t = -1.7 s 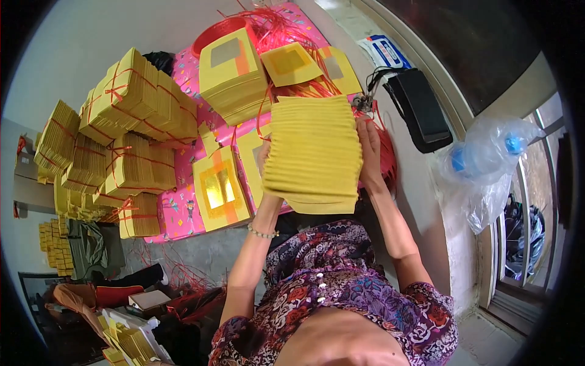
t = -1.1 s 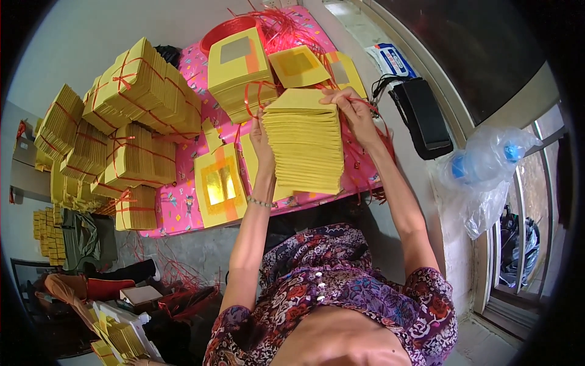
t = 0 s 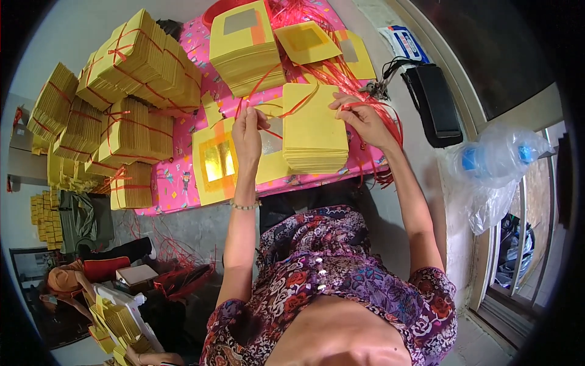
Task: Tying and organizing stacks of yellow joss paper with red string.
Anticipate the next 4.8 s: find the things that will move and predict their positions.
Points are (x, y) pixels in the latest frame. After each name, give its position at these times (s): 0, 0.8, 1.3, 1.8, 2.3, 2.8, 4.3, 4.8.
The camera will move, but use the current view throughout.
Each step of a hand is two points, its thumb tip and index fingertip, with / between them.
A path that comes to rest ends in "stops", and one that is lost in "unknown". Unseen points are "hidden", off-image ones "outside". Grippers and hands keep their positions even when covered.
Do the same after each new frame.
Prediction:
red plastic tying string: (291, 110) (320, 98) (325, 95) (318, 94) (309, 93) (319, 105) (322, 109) (318, 113)
left hand: (251, 107)/(263, 115) (317, 105)/(316, 101) (327, 95)/(317, 115) (320, 95)/(314, 111) (305, 86)/(311, 96) (305, 102)/(312, 104) (291, 94)/(295, 95) (295, 93)/(298, 94)
right hand: (340, 115)/(337, 118) (313, 87)/(312, 83) (330, 82)/(341, 83) (327, 85)/(327, 87) (319, 77)/(315, 76) (342, 96)/(340, 97) (364, 122)/(363, 128) (315, 168)/(311, 169)

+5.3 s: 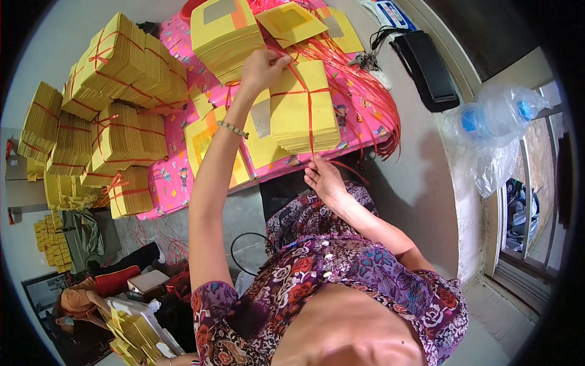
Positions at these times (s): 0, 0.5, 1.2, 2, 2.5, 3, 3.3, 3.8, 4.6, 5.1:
stack of folded yellow joss paper: (303, 107) (303, 107) (303, 96) (291, 105) (291, 107) (293, 119) stops
red plastic tying string: (309, 92) (307, 95) (295, 95) (285, 104) (285, 106) (291, 116) (290, 116) (287, 116) (300, 93) (305, 93)
left hand: (291, 59)/(285, 63) (303, 61)/(295, 66) (248, 64)/(260, 71) (245, 96)/(248, 92) (243, 101)/(247, 95) (251, 120)/(254, 114) (230, 109)/(233, 103) (267, 103)/(271, 100) (315, 106)/(313, 102) (316, 98)/(314, 101)
right hand: (318, 154)/(313, 160) (318, 151)/(312, 155) (344, 127)/(343, 126) (343, 102)/(339, 101) (345, 87)/(342, 86) (340, 105)/(336, 104) (341, 100)/(337, 99) (341, 102)/(339, 98) (305, 92)/(305, 83) (311, 93)/(306, 81)

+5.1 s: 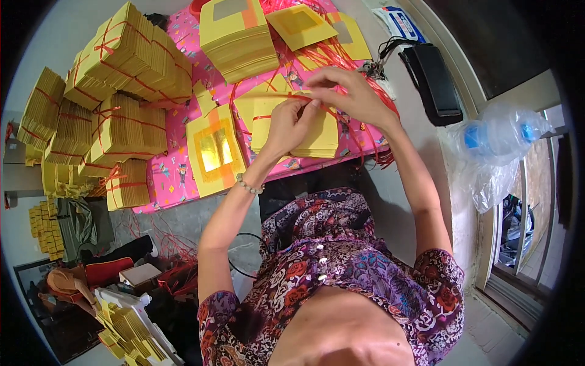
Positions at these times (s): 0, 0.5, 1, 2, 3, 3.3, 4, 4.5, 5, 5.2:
red plastic tying string: (309, 99) (317, 105) (317, 107) (312, 115) stops
left hand: (320, 104)/(317, 107) (317, 102)/(322, 115) (312, 101)/(320, 112) (308, 114)/(312, 108) (301, 110)/(307, 115) (299, 110)/(305, 115) (305, 100)/(304, 97) (317, 102)/(315, 104) (318, 103)/(314, 107) (316, 102)/(312, 108)
right hand: (315, 99)/(311, 87) (339, 116)/(332, 100) (331, 105)/(332, 102) (323, 105)/(325, 102) (336, 112)/(342, 107) (338, 111)/(344, 107) (328, 105)/(333, 99) (322, 102)/(320, 94) (316, 102)/(321, 93) (325, 112)/(330, 104)

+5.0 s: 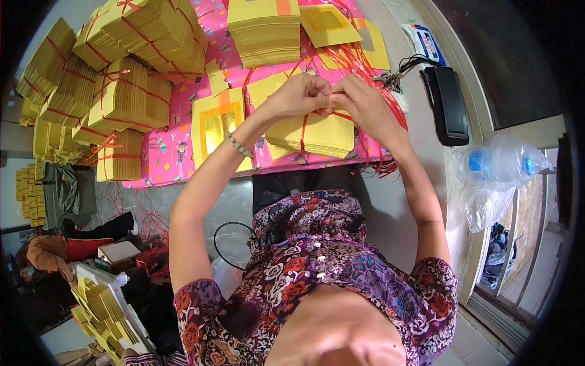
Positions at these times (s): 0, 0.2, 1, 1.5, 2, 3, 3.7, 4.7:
stack of folded yellow joss paper: (311, 122) (311, 122) (311, 122) (311, 122) (311, 122) (310, 112) (299, 114) (303, 120)
red plastic tying string: (325, 111) (324, 110) (328, 115) (329, 108) (326, 109) (313, 126) (294, 116) (298, 122)
left hand: (334, 102)/(330, 105) (333, 101)/(328, 106) (325, 115)/(328, 111) (321, 114)/(327, 109) (304, 119)/(307, 111) (288, 132)/(265, 101) (281, 136)/(254, 112) (275, 106)/(257, 89)
right hand: (334, 101)/(340, 93) (341, 112)/(347, 105) (340, 107)/(332, 98) (337, 107)/(335, 103) (346, 107)/(349, 104) (340, 137)/(362, 94) (339, 128)/(349, 102) (334, 116)/(339, 89)

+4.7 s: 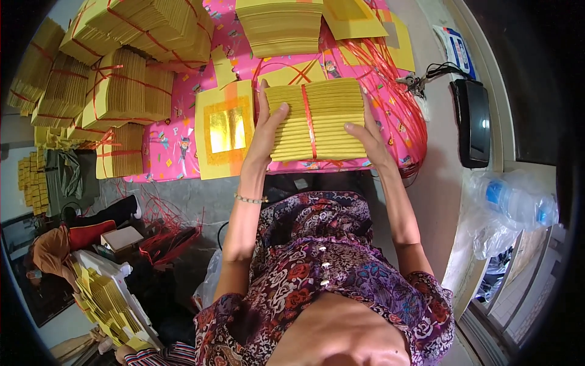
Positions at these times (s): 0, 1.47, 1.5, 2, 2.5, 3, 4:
left hand: (286, 104)/(265, 82) (297, 82)/(287, 76) (298, 82)/(288, 76) (298, 84)/(290, 77) (296, 84)/(288, 77) (291, 81)/(283, 73) (259, 101)/(275, 85)
right hand: (349, 119)/(356, 87) (359, 85)/(348, 80) (359, 85)/(349, 81) (419, 91)/(422, 85) (348, 82)/(343, 84) (354, 79)/(345, 81) (373, 98)/(360, 83)

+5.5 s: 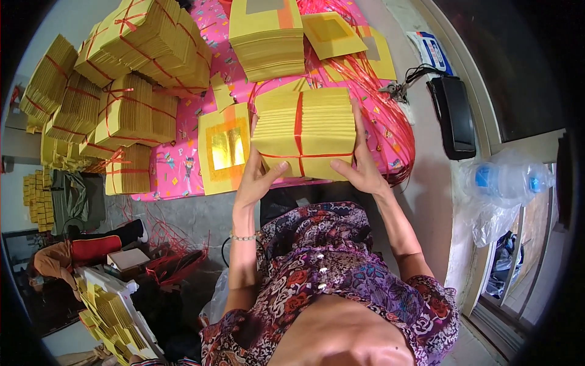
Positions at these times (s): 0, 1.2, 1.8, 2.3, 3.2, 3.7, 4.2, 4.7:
stack of folded yellow joss paper: (303, 133) (299, 125) (312, 125) stops
red plastic tying string: (300, 146) (293, 114) (293, 116) (297, 116) (290, 115) (310, 114) (307, 114) (313, 122)
left hand: (290, 164)/(261, 122) (279, 114)/(263, 98) (284, 117)/(272, 106) (283, 118)/(272, 106) (290, 124)/(271, 108) (263, 123)/(273, 113) (286, 124)/(268, 113) (301, 132)/(269, 99)
right hand: (330, 161)/(358, 102) (301, 120)/(300, 93) (274, 107)/(272, 95) (272, 107)/(271, 94) (283, 109)/(277, 91) (354, 105)/(347, 103) (337, 107)/(336, 94) (342, 116)/(329, 107)

